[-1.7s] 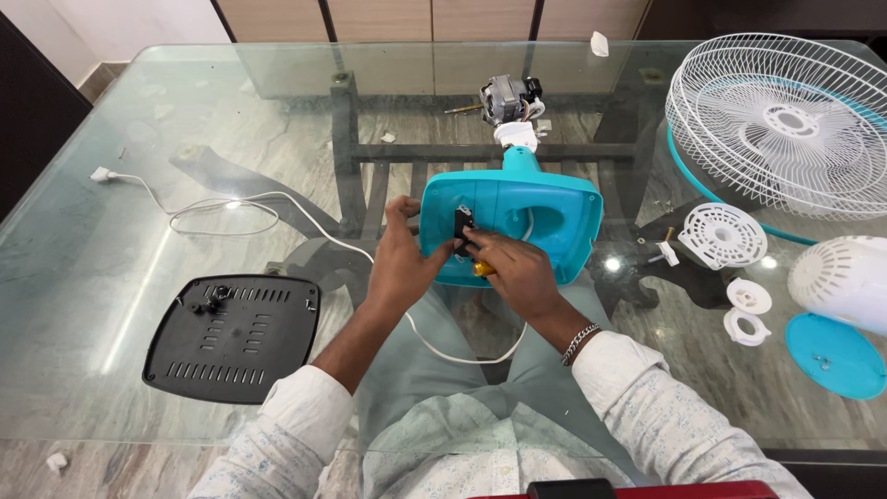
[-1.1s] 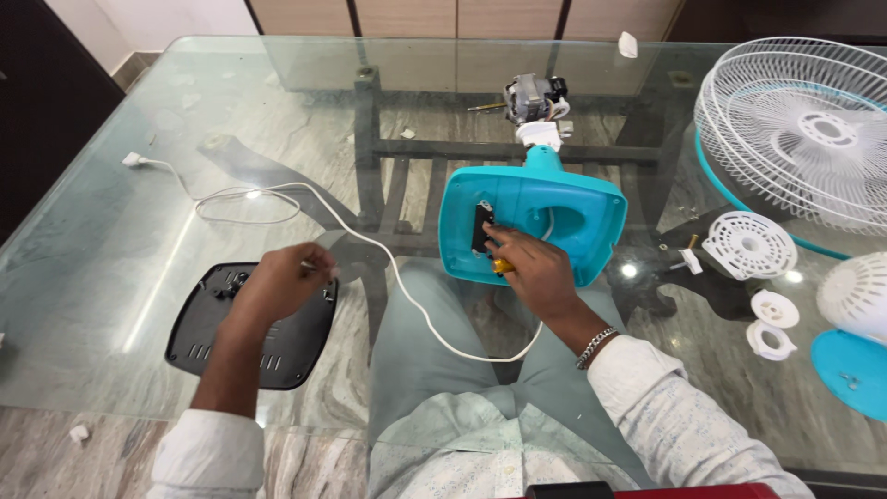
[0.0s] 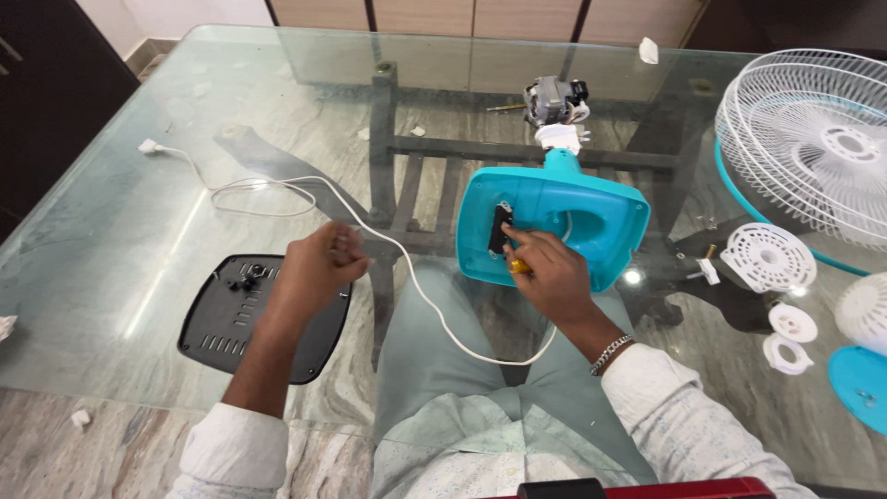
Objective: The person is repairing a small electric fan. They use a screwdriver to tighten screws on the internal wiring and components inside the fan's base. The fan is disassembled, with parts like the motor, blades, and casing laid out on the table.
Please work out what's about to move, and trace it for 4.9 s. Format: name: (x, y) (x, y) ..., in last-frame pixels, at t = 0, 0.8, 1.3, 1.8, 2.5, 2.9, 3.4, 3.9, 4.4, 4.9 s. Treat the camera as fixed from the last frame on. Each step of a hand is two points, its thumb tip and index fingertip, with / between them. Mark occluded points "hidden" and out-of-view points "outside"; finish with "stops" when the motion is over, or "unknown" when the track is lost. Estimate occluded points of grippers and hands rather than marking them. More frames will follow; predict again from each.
teal plastic fan base: (553, 226) (549, 225) (561, 220) (571, 225) (569, 223) (573, 226) (572, 224) (573, 226) (564, 226) (559, 226)
yellow-handled screwdriver: (518, 265) (520, 232) (540, 229) (556, 226) (553, 226) (553, 230) (555, 227) (561, 224) (555, 212) (541, 219)
small metal screw: (337, 244) (484, 202) (499, 213) (521, 204) (516, 204) (508, 207) (510, 211) (508, 211) (499, 208) (496, 213)
left hand: (366, 261)/(354, 243) (477, 211)/(472, 212) (494, 217)/(484, 219) (516, 208)/(504, 212) (506, 206)/(500, 208) (502, 212)/(492, 215) (502, 215)/(498, 217) (502, 215)/(497, 218) (491, 213)/(487, 215) (490, 217)/(485, 222)
right hand: (507, 254)/(519, 258) (500, 226)/(516, 227) (515, 219)/(529, 225) (525, 221)/(544, 221) (518, 224)/(536, 214) (525, 224)/(539, 221) (529, 221)/(541, 226) (531, 220)/(550, 233) (521, 218)/(549, 228) (512, 234)/(526, 219)

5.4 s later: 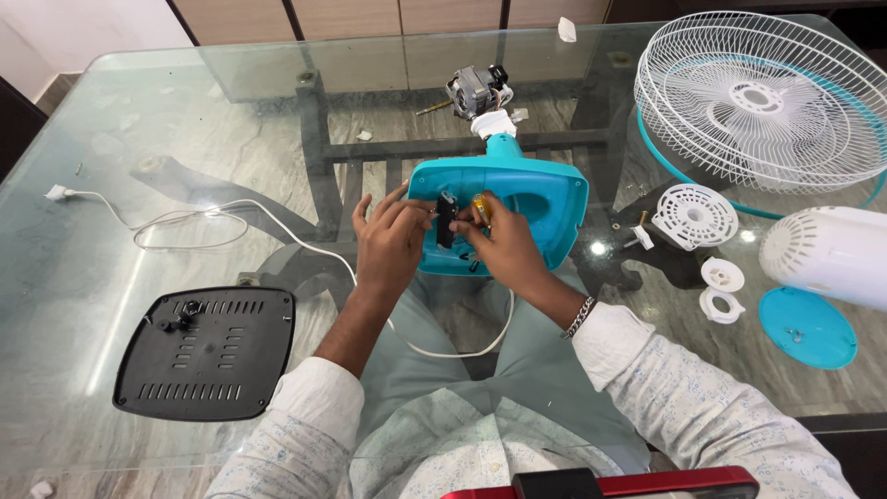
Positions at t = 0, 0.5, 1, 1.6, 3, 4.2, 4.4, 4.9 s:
small metal screw: (432, 213) (435, 215) (435, 207) (444, 206) (450, 200) (453, 201) hidden hidden
left hand: (422, 217)/(422, 227) (424, 218)/(423, 229) (429, 214)/(424, 222) (439, 212)/(429, 217) (448, 202)/(425, 197) (449, 204)/(451, 195) stops

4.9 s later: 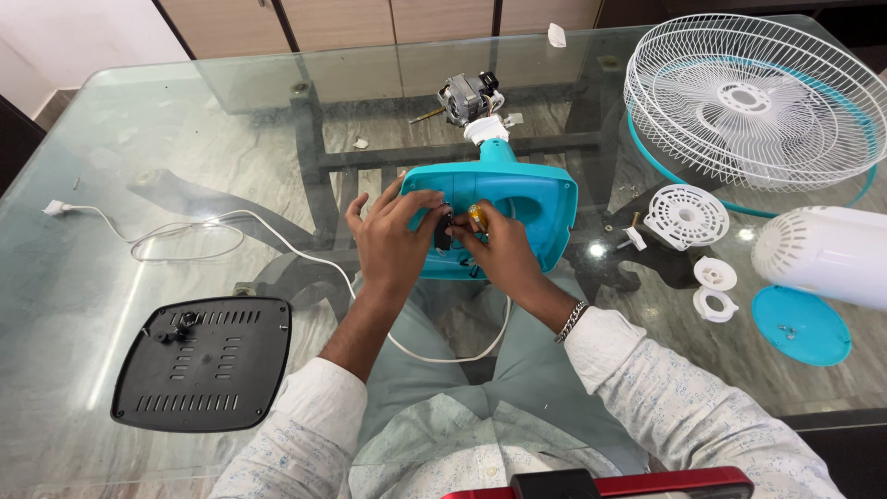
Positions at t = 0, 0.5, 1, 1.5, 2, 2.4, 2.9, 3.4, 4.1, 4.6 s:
yellow-handled screwdriver: (477, 216) (479, 218) (476, 219) (475, 218) (474, 219) (473, 219) (473, 220) (476, 222) (487, 239) (485, 239)
left hand: (442, 208)/(436, 202) (443, 212)/(440, 200) (440, 209)/(421, 192) (440, 214)/(427, 198) (441, 211)/(420, 193) (443, 212)/(420, 193) (447, 221)/(397, 187) (447, 225)/(418, 188) (462, 226)/(428, 194) (463, 225)/(429, 192)
right hand: (453, 233)/(462, 222) (453, 232)/(463, 222) (452, 232)/(461, 221) (452, 233)/(461, 221) (451, 233)/(459, 220) (452, 233)/(459, 221) (450, 232)/(458, 223) (450, 233)/(465, 226) (473, 247)/(495, 241) (470, 245)/(482, 234)

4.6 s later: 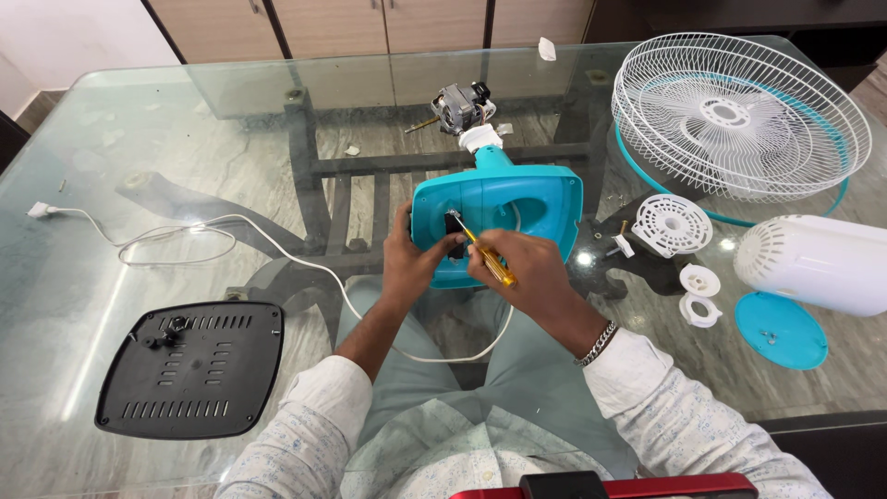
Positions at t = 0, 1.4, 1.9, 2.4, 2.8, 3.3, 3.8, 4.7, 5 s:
yellow-handled screwdriver: (484, 249) (478, 256) (471, 255) (477, 254) (476, 254) (476, 260) (479, 257) (476, 244) (464, 249)
right hand: (468, 255)/(480, 245) (460, 252)/(485, 258) (455, 259)/(468, 251) (466, 252)/(481, 247) (464, 264)/(476, 247) (459, 255)/(464, 242) (465, 260)/(468, 239) (454, 253)/(463, 233) (462, 259)/(459, 231)

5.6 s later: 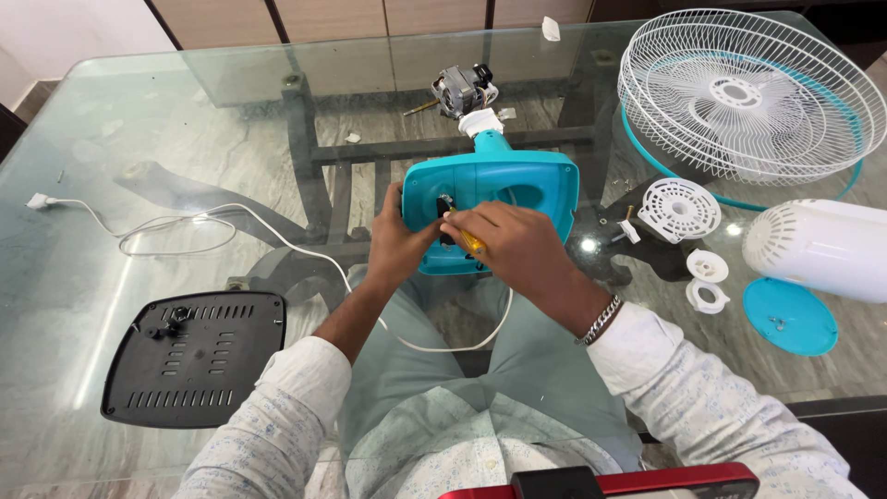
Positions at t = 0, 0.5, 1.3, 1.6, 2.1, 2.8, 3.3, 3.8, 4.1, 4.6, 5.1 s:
teal plastic fan base: (491, 211) (494, 210) (503, 212) (509, 214) (511, 202) stops
yellow-handled screwdriver: (467, 237) (467, 237) (482, 234) (497, 239) (493, 207) (488, 212) stops
left hand: (448, 220)/(419, 187) (453, 220)/(420, 186) (464, 223)/(429, 190) (477, 223)/(437, 199) (482, 212)/(438, 195) (478, 216)/(434, 203) stops
right hand: (445, 236)/(452, 220) (456, 243)/(460, 216) (465, 246)/(471, 223) (493, 250)/(480, 218) (500, 224)/(505, 200) (498, 230)/(510, 219) (494, 211)/(501, 231) (500, 236)/(506, 224) (506, 234)/(507, 223) (498, 230)/(510, 217) (490, 224)/(510, 219)

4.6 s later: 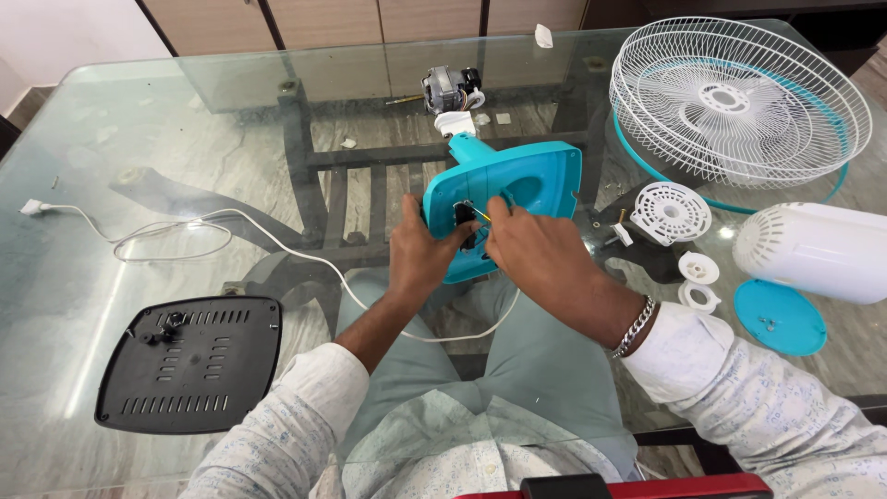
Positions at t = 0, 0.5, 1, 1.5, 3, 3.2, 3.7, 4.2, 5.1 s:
teal plastic fan base: (502, 209) (502, 210) (501, 212) (502, 212) (501, 206) (501, 205) (491, 199) stops
right hand: (494, 235)/(506, 222) (486, 229)/(506, 224) (500, 226)/(500, 223) (482, 228)/(498, 218) (496, 231)/(484, 203) (499, 235)/(482, 199) (496, 211)/(484, 206) (490, 207)/(481, 209) (498, 224)/(498, 216)

